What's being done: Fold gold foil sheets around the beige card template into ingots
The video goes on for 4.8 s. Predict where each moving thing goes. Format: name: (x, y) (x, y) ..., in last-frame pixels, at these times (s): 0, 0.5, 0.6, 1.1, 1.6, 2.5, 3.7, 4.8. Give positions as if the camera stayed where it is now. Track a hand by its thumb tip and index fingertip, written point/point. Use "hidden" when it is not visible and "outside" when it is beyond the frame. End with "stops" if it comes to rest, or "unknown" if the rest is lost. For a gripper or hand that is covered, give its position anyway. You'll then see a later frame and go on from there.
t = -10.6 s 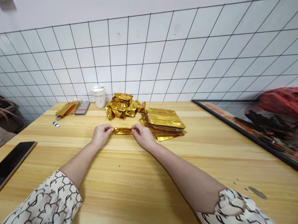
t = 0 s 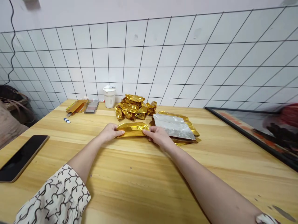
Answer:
gold foil sheet with beige backing: (133, 129) (132, 135) (134, 136) (131, 134) stops
left hand: (127, 133)/(123, 135) (121, 134)/(124, 122) (125, 134)/(129, 129) (131, 152)/(130, 144) (131, 151)/(132, 142) (133, 154)/(132, 145) stops
right hand: (140, 130)/(148, 135) (142, 138)/(146, 141) (142, 138)/(144, 141) (141, 137)/(142, 135) (131, 148)/(130, 145) (135, 149)/(133, 146) (147, 148)/(145, 150) (131, 152)/(131, 144)

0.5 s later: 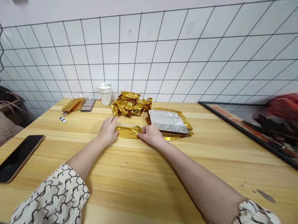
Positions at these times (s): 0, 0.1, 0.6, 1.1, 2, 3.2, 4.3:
left hand: (118, 131)/(121, 119) (122, 131)/(126, 126) (127, 147)/(127, 140) (127, 147)/(128, 138) (129, 149)/(129, 141) stops
right hand: (138, 134)/(142, 136) (138, 134)/(140, 137) (137, 133)/(139, 131) (127, 144)/(126, 141) (132, 145)/(130, 142) (143, 143)/(141, 145) (128, 147)/(128, 140)

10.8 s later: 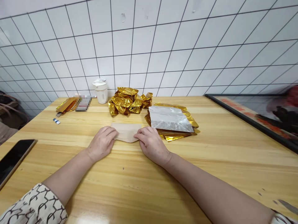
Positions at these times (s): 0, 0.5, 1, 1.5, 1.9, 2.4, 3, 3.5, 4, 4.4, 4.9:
left hand: (113, 137)/(120, 135) (119, 142)/(123, 141) (125, 150)/(130, 142) (126, 152)/(130, 141) (125, 152)/(129, 139) (124, 150)/(121, 143) (121, 145)/(115, 141) (126, 150)/(127, 140) (125, 150)/(129, 141) (127, 153)/(129, 138) (125, 150)/(125, 138)
right hand: (139, 137)/(132, 138) (127, 149)/(123, 137) (124, 156)/(121, 138) (124, 156)/(121, 138) (123, 156)/(122, 137) (125, 151)/(126, 137) (128, 148)/(134, 138) (127, 149)/(129, 135) (123, 154)/(122, 136) (123, 155)/(122, 136) (124, 151)/(125, 135)

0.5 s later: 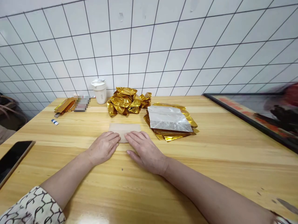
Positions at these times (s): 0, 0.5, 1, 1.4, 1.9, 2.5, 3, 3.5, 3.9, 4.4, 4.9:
left hand: (118, 142)/(122, 141) (124, 151)/(129, 143) (125, 153)/(129, 141) (124, 153)/(128, 139) (123, 150)/(120, 143) (120, 146)/(114, 141) (125, 151)/(126, 140) (124, 151)/(128, 141) (126, 153)/(128, 138) (124, 151)/(124, 139) (119, 142)/(113, 141)
right hand: (126, 149)/(122, 137) (123, 157)/(120, 138) (123, 157)/(120, 138) (122, 156)/(120, 137) (124, 151)/(125, 137) (127, 149)/(133, 139) (126, 149)/(128, 135) (122, 154)/(121, 137) (122, 155)/(121, 136) (123, 151)/(124, 135) (128, 148)/(132, 134)

